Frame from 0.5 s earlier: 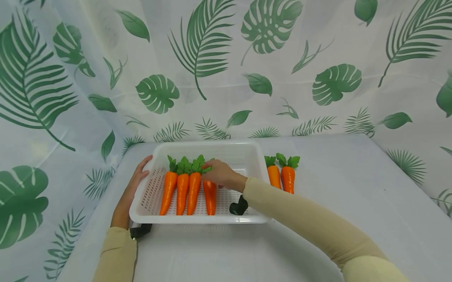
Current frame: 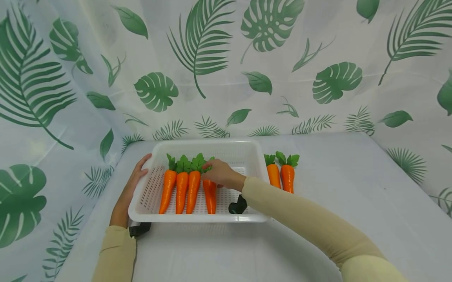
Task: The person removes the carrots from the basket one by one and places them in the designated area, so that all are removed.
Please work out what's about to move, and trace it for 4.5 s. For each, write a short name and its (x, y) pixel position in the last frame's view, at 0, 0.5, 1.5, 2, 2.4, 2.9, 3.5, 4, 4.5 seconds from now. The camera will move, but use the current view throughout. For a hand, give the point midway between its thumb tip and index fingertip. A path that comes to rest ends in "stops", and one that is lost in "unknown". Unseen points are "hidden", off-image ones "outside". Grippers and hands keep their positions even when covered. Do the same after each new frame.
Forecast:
orange toy carrot with green leaves: (210, 190) (210, 190) (208, 189) (207, 187) (205, 184) (204, 182) (203, 180) (206, 179) (214, 175)
right hand: (209, 174) (209, 176) (209, 177) (209, 174) (208, 170) (208, 167) (207, 166) (209, 164) (218, 160)

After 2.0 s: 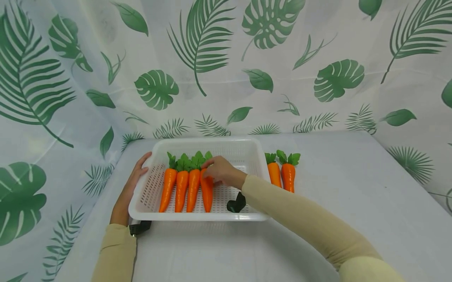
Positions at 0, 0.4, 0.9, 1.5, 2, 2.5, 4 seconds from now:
orange toy carrot with green leaves: (207, 186) (206, 183) (204, 181) (204, 178) (206, 177) (215, 174) (243, 168)
right hand: (209, 173) (209, 168) (208, 165) (207, 164) (209, 163) (218, 159) (248, 151)

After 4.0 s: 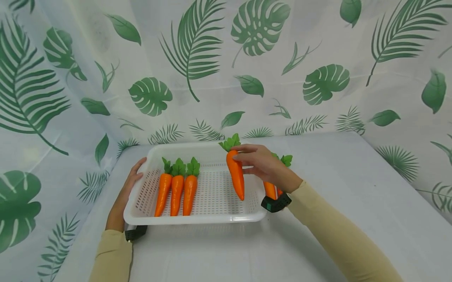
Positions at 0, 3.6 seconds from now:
orange toy carrot with green leaves: (236, 170) (295, 180)
right hand: (240, 154) (301, 163)

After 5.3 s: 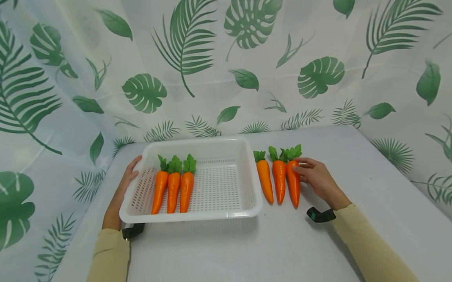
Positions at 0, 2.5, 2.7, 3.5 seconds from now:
right hand: (300, 162) (310, 154) (309, 152) (290, 134)

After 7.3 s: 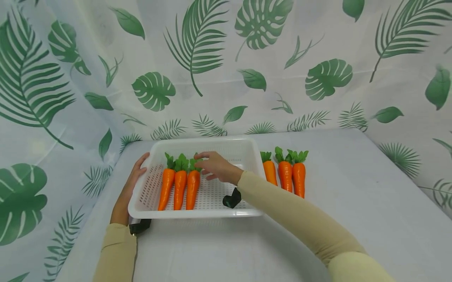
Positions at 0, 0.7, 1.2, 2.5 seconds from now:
right hand: (202, 162) (200, 166) (198, 168) (195, 172)

